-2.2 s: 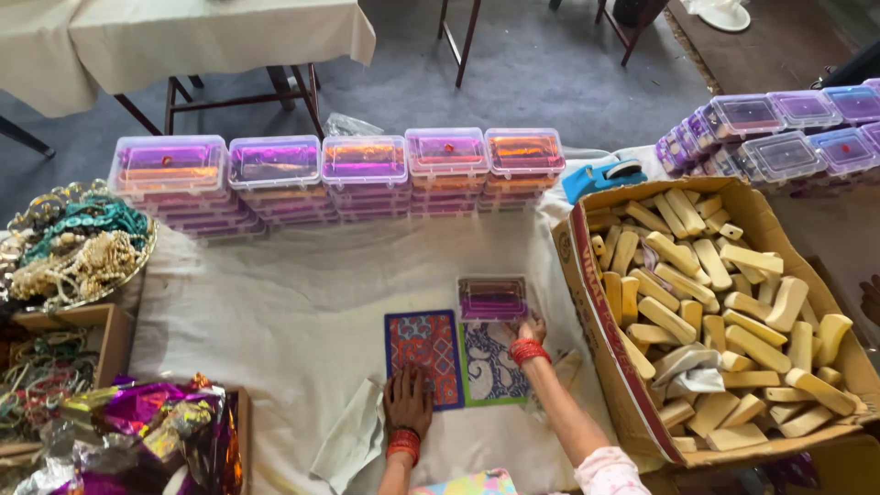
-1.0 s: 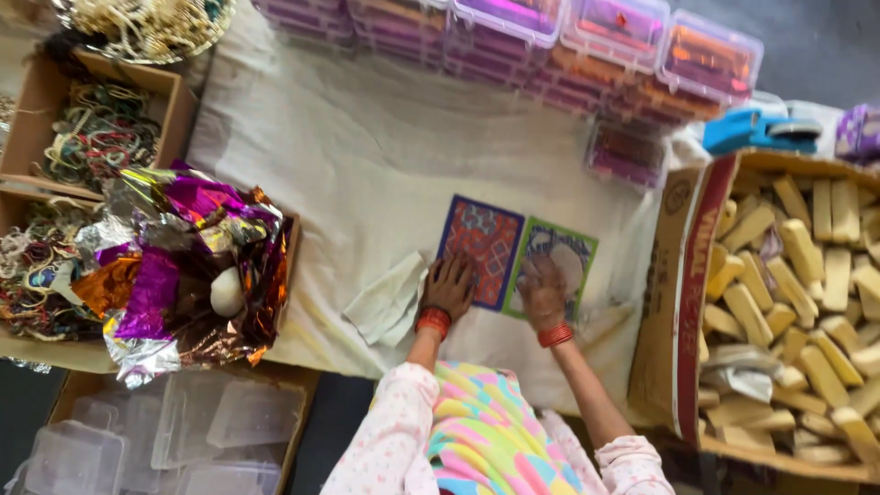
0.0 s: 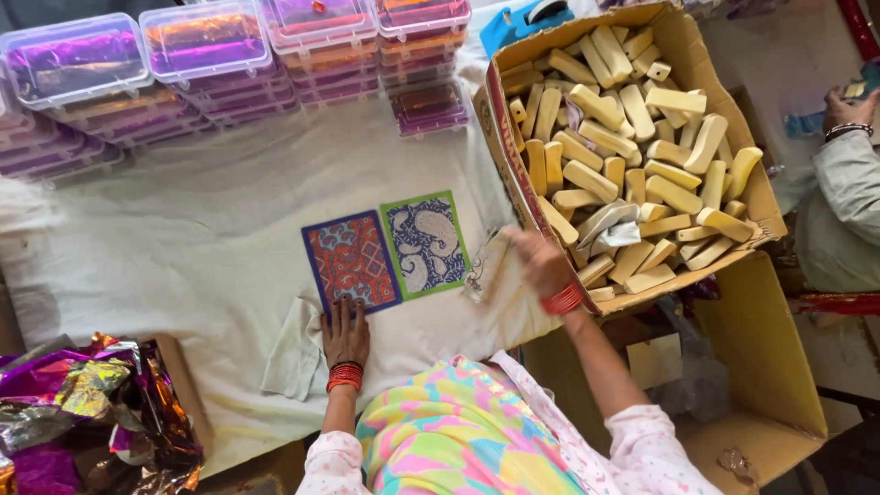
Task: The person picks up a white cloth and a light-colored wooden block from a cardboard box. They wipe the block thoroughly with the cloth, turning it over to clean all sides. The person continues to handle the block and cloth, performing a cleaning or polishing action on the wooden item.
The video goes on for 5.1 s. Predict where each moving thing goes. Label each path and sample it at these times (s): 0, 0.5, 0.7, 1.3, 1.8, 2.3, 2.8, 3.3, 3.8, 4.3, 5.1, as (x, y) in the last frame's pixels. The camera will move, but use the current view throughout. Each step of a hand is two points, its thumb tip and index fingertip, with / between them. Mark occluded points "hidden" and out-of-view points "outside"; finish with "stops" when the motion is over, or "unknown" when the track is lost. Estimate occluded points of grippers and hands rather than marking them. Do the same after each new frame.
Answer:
white cloth: (294, 349) (294, 349) (297, 319) (302, 316) (305, 322) (310, 324) (321, 323) (319, 306) (342, 316) (331, 333) (286, 338)
light wooden block: (649, 279) (647, 272) (647, 270) (645, 262) (618, 272) (640, 265) (643, 274) (641, 276) (645, 274) (646, 278) (642, 287)
left hand: (364, 325)/(358, 301) (329, 332)/(301, 315) (323, 333)/(283, 323) (331, 328)/(280, 315) (313, 326)/(290, 330) (307, 345)/(298, 341) (319, 333)/(316, 321) (332, 314)/(333, 313) (338, 342)/(334, 333) (304, 353)/(305, 345) (260, 341)/(265, 331)
right hand: (519, 245)/(509, 231) (612, 267)/(603, 249) (614, 267)/(595, 242) (648, 273)/(649, 253) (646, 275)/(641, 260) (653, 282)/(657, 262) (650, 290)/(650, 274) (662, 289)/(662, 265) (661, 287)/(660, 265) (665, 295)/(675, 272) (671, 278)/(659, 267)

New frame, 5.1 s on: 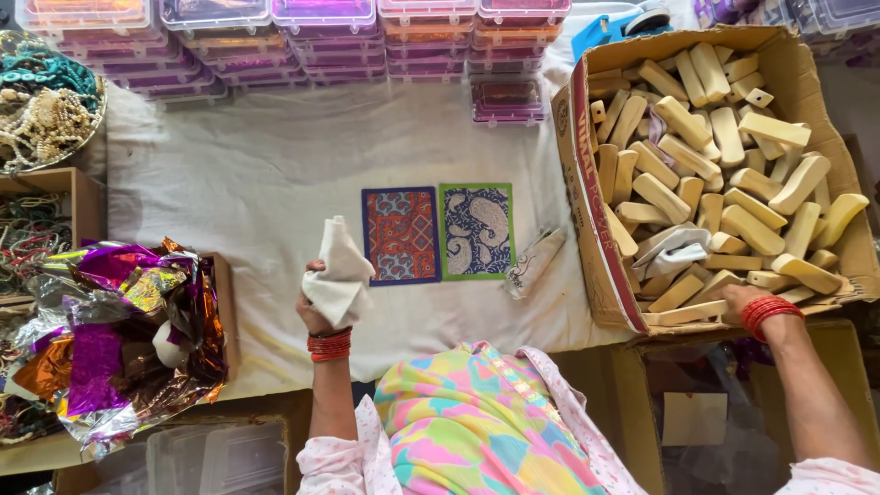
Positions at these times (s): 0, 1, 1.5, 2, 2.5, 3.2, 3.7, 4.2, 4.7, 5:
white cloth: (338, 275) (381, 270) (396, 271) (435, 271) (439, 250) (436, 253) (435, 255) (457, 247) (451, 258) (452, 259)
light wooden block: (693, 313) (667, 250) (473, 252) (473, 255) stops
light wooden block: hidden (644, 231) (477, 232) hidden hidden hidden hidden hidden hidden hidden
left hand: (315, 274)/(322, 266) (356, 274)/(375, 261) (366, 274)/(388, 260) (406, 239)/(441, 244) (402, 257)/(382, 236) (399, 255)/(385, 260) (389, 254)/(383, 256) (390, 251)/(382, 250) (419, 249)/(413, 243) (424, 250)/(417, 248)
right hand: (728, 310)/(715, 297) (670, 252)/(658, 233) (494, 251)/(486, 237) (453, 229)/(450, 209) (476, 220)/(480, 219) (478, 229)/(479, 229) (480, 231)/(481, 225) (481, 233)/(481, 228) (484, 240)/(481, 236) (489, 238)/(486, 233)

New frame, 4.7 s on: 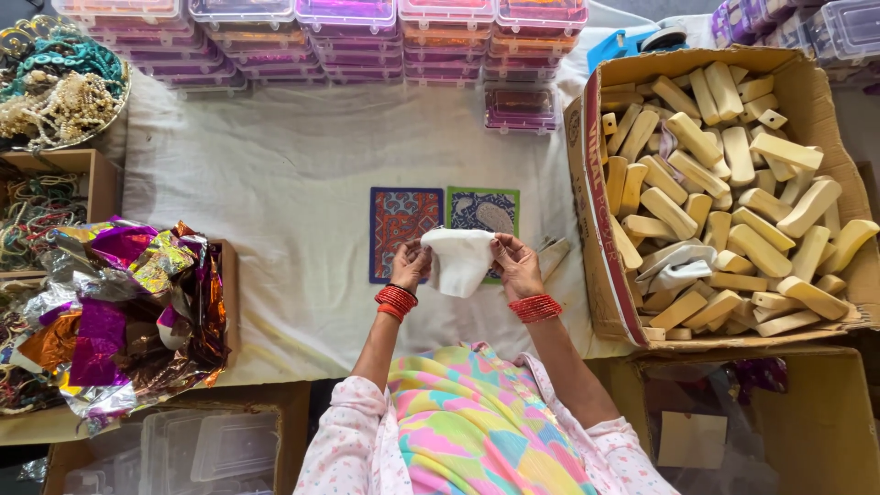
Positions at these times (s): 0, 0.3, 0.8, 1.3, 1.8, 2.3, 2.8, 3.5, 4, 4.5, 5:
white cloth: (459, 258) (460, 259) (457, 237) (456, 240) (446, 258) (441, 263) (406, 256) (391, 259) (428, 238) (454, 235) (459, 242)
light wooden block: (481, 260) (481, 260) (481, 260) (481, 260) (481, 260) (481, 260) (481, 260) (468, 260) (444, 254) (480, 223) (477, 214)
left hand: (428, 247)/(423, 241) (434, 249)/(426, 247) (414, 250)/(411, 231) (412, 262)/(410, 251) (403, 256)/(404, 252) (395, 248)/(385, 233) (370, 254)/(407, 240) (394, 264)/(397, 258) (420, 253)/(448, 242) (449, 253)/(473, 242) (447, 261)/(475, 243)
right hand: (493, 242)/(491, 238) (499, 240)/(496, 235) (504, 236)/(505, 232) (500, 233)/(499, 231) (478, 249)/(482, 236) (482, 241)/(487, 234) (419, 299)/(406, 293) (480, 271)/(467, 248) (451, 269)/(454, 244) (483, 235)/(497, 201) (481, 226)/(491, 190)

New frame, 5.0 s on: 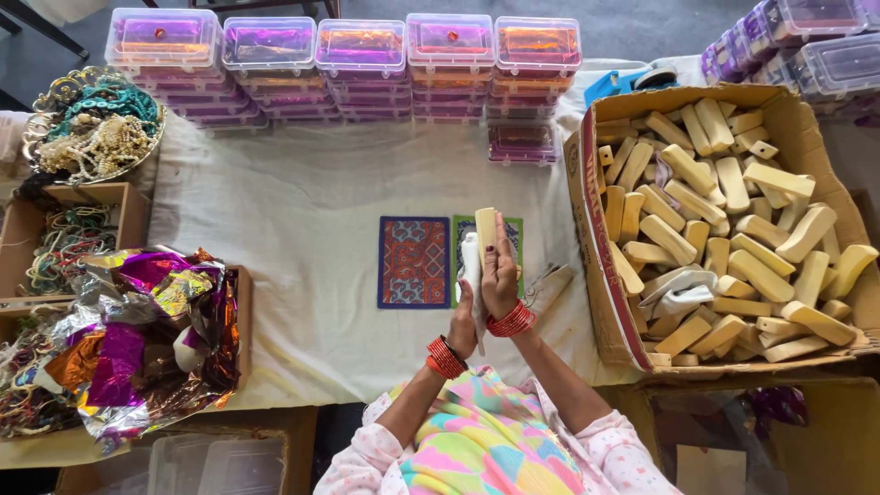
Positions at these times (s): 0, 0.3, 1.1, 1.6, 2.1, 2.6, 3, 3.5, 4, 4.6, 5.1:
white cloth: (470, 264) (440, 250) (469, 267) (470, 268) (465, 270) (455, 258) (435, 245) (452, 251) (467, 264) (462, 260) (476, 269)
light wooden block: (487, 234) (457, 278) (483, 231) (492, 236) (490, 244) (486, 257) (468, 282) (482, 267) (493, 251) (491, 260) (500, 246)
left hand: (460, 281)/(486, 266) (428, 267)/(461, 254) (473, 287)/(488, 264) (474, 292)/(490, 267) (473, 295)/(489, 275) (465, 284)/(486, 270) (443, 269)/(470, 263) (461, 278)/(488, 272) (478, 290)/(490, 269) (473, 286)/(489, 267) (483, 294)/(491, 269)
right hand: (491, 246)/(500, 213) (462, 300)/(467, 265) (488, 261)/(489, 225) (494, 266)/(507, 230) (491, 283)/(503, 243) (485, 285)/(499, 252) (471, 309)/(483, 277) (485, 300)/(498, 266) (490, 283)/(510, 249) (489, 290)/(508, 261) (500, 274)/(519, 244)

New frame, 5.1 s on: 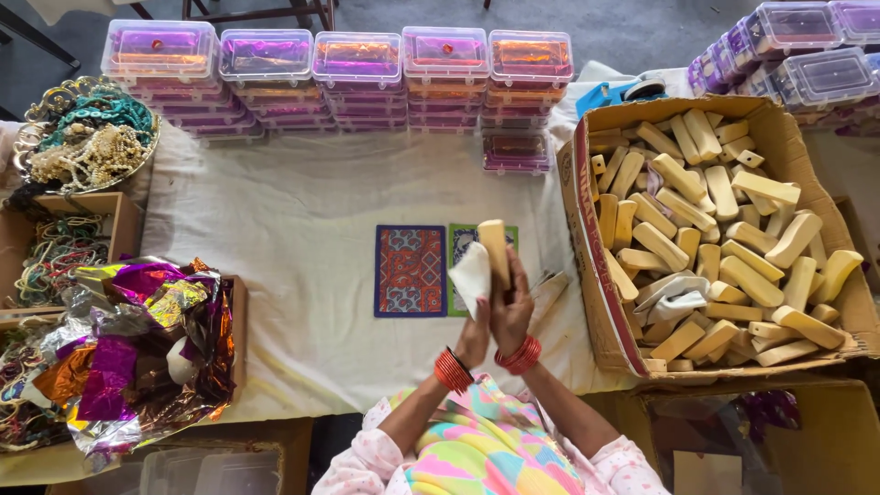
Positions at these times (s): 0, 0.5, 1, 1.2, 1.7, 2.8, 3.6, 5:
white cloth: (472, 275) (475, 283) (466, 279) (446, 256) (457, 260) (459, 260) (446, 250) (470, 274)
light wooden block: (495, 252) (495, 246) (480, 246) (471, 265) (481, 264) (485, 259) (470, 277) (494, 247)
left hand: (478, 299)/(486, 275) (479, 303)/(490, 276) (472, 300)/(489, 274) (486, 299)/(476, 271) (462, 286)/(482, 269) (465, 288)/(482, 272) (458, 288)/(447, 265) (486, 305)/(489, 280)
right hand: (495, 279)/(513, 250) (500, 270)/(512, 243) (489, 279)/(488, 250) (481, 306)/(473, 278) (482, 293)/(495, 259) (486, 289)/(498, 254) (477, 309)/(485, 270) (496, 275)/(508, 241)

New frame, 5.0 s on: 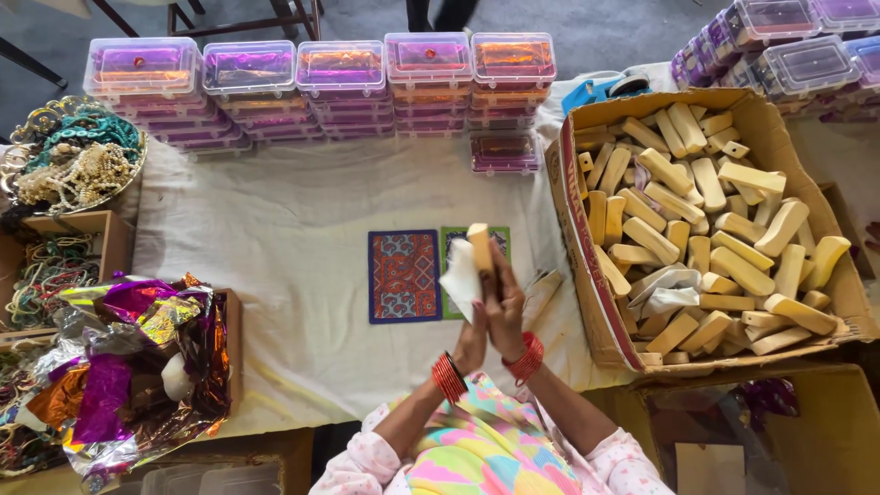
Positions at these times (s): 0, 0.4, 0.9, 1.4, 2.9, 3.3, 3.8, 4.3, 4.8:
white cloth: (461, 276) (442, 272) (430, 259) (425, 250) (438, 256) (449, 273) (429, 258) (422, 247) (417, 248)
light wooden block: (481, 249) (462, 258) (457, 276) (457, 287) (458, 266) (472, 256) (459, 272) (453, 286) (453, 289)
left hand: (478, 307)/(481, 282) (451, 292)/(471, 272) (448, 293)/(441, 272) (439, 283)/(445, 265) (442, 285)/(462, 265) (451, 292)/(467, 270) (431, 285)/(457, 267) (419, 276)/(454, 262) (423, 276)/(459, 271)
right hand: (485, 278)/(494, 242) (468, 282)/(474, 251) (464, 297)/(470, 268) (462, 307)/(468, 279) (469, 292)/(474, 263) (476, 278)/(486, 248) (468, 298)/(474, 267) (458, 310)/(467, 278) (454, 317)/(467, 282)

